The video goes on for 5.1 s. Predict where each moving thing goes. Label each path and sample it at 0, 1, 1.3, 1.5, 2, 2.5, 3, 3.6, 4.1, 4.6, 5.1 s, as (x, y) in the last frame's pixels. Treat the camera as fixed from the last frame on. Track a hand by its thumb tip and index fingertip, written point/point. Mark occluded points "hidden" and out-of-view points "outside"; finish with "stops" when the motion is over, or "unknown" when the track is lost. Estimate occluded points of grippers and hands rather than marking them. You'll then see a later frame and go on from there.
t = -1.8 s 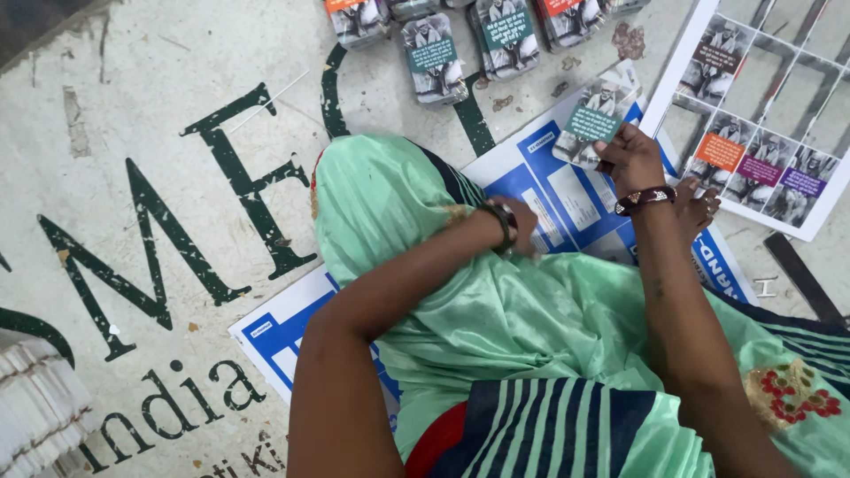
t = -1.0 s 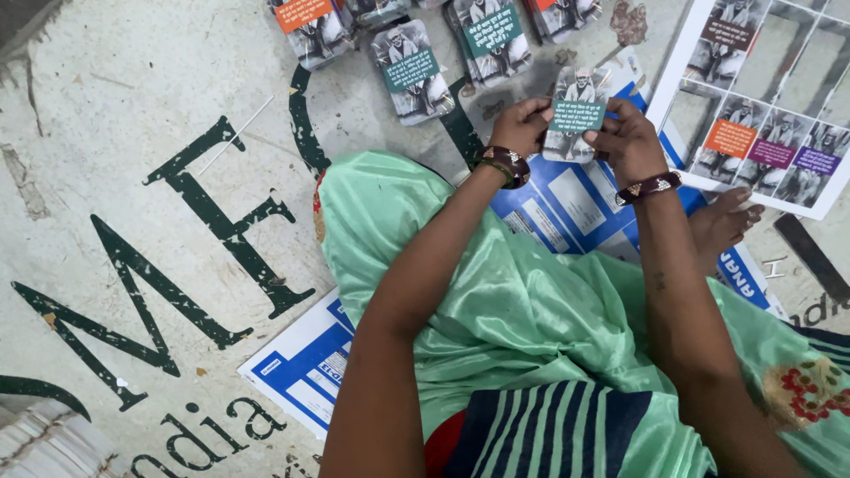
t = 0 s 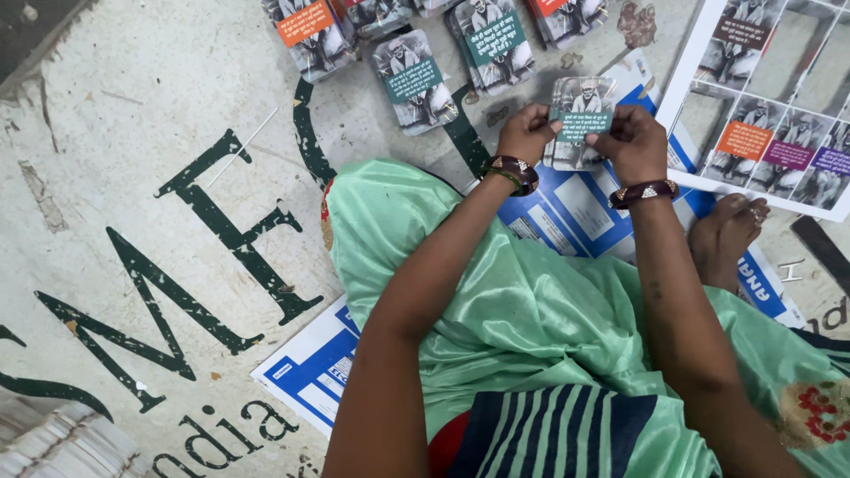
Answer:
stack of teal-labelled picture cards: (580, 123) (568, 127) (570, 123) (572, 123) (572, 125) (564, 129) (564, 127) (567, 128) (572, 126) stops
left hand: (569, 113)/(566, 103) (563, 115)/(560, 105) (556, 107)/(556, 100) (555, 107)/(550, 99) (556, 114)/(555, 108) (554, 119)/(543, 114) stops
right hand: (586, 131)/(602, 110) (576, 130)/(588, 116) (581, 126)/(591, 111) (585, 126)/(595, 111) (581, 128)/(593, 111) (581, 127)/(595, 108) (608, 94)/(615, 81) (587, 129)/(593, 119) (592, 127)/(601, 116) (585, 131)/(592, 118) (590, 130)/(600, 117)

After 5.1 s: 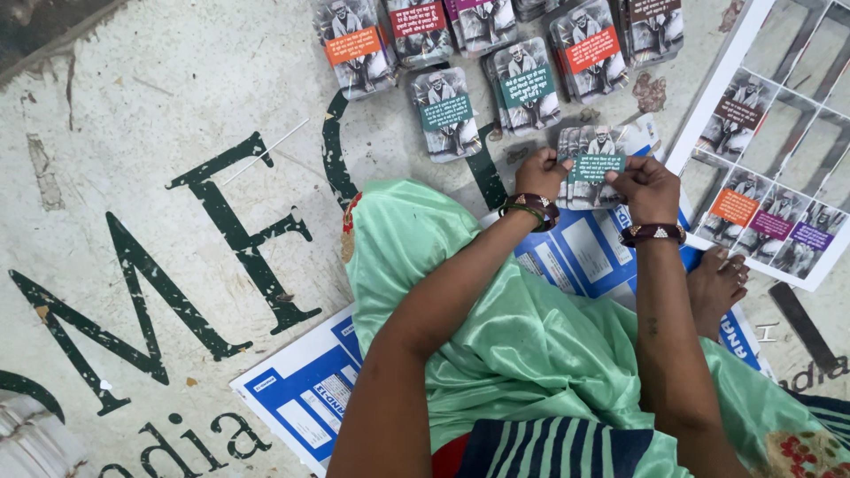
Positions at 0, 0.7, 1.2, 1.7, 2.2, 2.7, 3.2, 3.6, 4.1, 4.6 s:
right hand: (606, 169)/(616, 158) (607, 172)/(615, 162) (613, 169)/(621, 157) (667, 161)/(679, 149) (647, 167)/(657, 155) (632, 168)/(644, 161) (616, 172)/(630, 164) (612, 175)/(626, 163) (605, 178)/(616, 163) (628, 172)/(639, 161)

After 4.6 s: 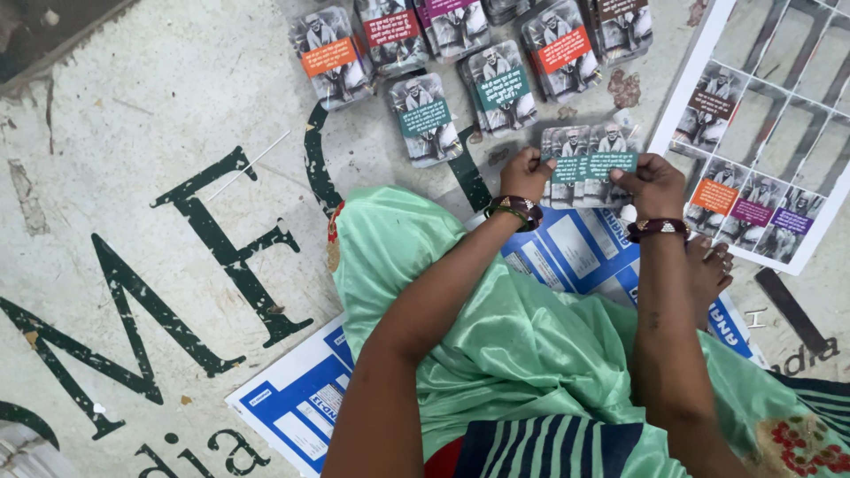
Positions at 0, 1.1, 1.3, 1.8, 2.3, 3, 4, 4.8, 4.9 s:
stack of teal-labelled picture cards: (584, 166) (559, 161) (563, 161) (570, 162) (572, 160) (559, 157) (549, 162) stops
left hand: (561, 153)/(547, 150) (546, 150)/(538, 147) (550, 150)/(544, 145) (556, 151)/(550, 148) (554, 151)/(548, 146) (548, 147)/(538, 142) (541, 150)/(531, 143) stops
right hand: (609, 165)/(619, 153) (641, 158)/(670, 140) (582, 156)/(607, 147) (583, 162)/(599, 148) (593, 153)/(612, 146) (666, 146)/(681, 137) (684, 131)/(714, 136) (619, 139)/(644, 151) (624, 140)/(644, 153)

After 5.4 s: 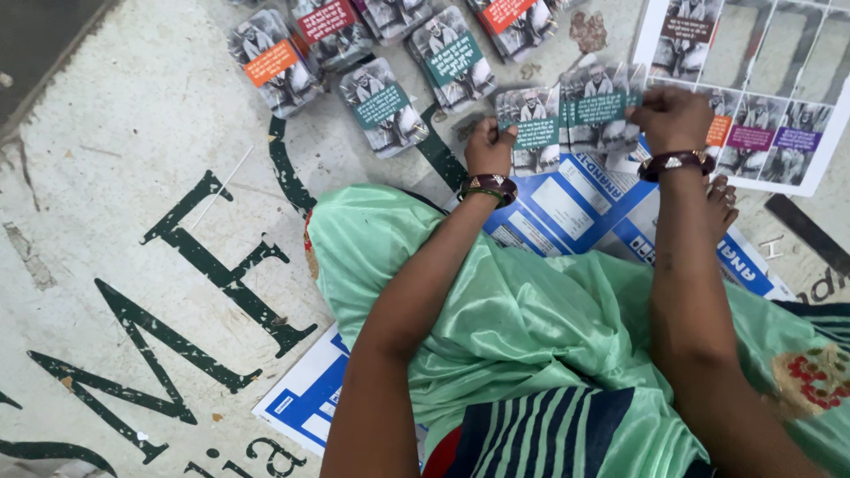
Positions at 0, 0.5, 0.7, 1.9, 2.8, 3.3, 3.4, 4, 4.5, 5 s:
stack of teal-labelled picture cards: (529, 130) (525, 130) (525, 128) (526, 126) (528, 121) (552, 127) (557, 124) (554, 133) (539, 132) (560, 139)
left hand: (516, 120)/(508, 116) (514, 118)/(504, 114) (512, 117)/(502, 112) (515, 115)/(508, 112) (519, 104)/(515, 105) (530, 106)/(523, 104) (528, 107)/(523, 101) (539, 113)/(526, 119) (527, 111)/(523, 108) (529, 109)/(525, 112)
right hand: (624, 102)/(637, 92) (695, 94)/(703, 86) (672, 95)/(681, 90) (654, 97)/(676, 78) (622, 100)/(626, 76) (560, 128)/(563, 102) (572, 123)/(577, 100) (568, 130)/(567, 108) (649, 106)/(653, 79) (570, 134)/(569, 112)

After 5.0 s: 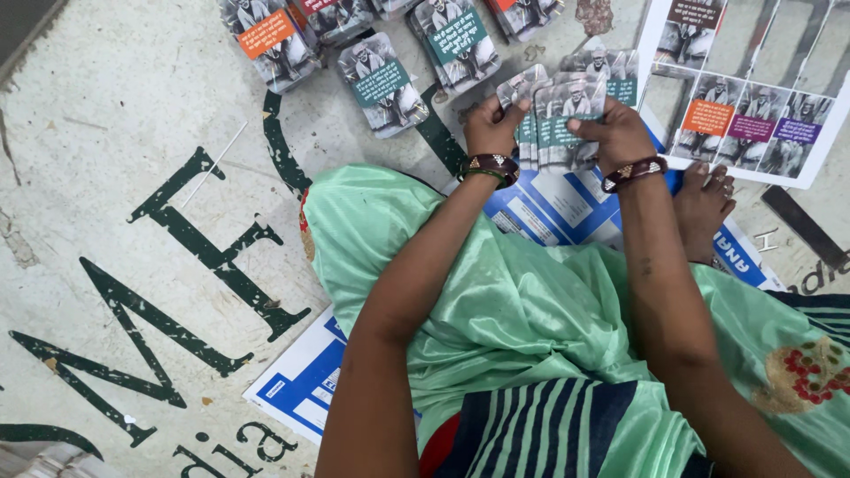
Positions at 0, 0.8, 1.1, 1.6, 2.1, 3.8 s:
stack of teal-labelled picture cards: (558, 125) (570, 128) (592, 107) (591, 106) (578, 113) (594, 84)
left hand: (528, 92)/(523, 95) (538, 92)/(543, 98) (557, 104)/(549, 87) (569, 115)/(555, 90) (564, 129)/(553, 99) (574, 105)/(568, 80)
right hand: (568, 120)/(568, 97) (576, 121)/(575, 106) (590, 96)/(611, 71) (593, 101)/(629, 80) (577, 135)/(580, 54) (585, 103)/(588, 73)

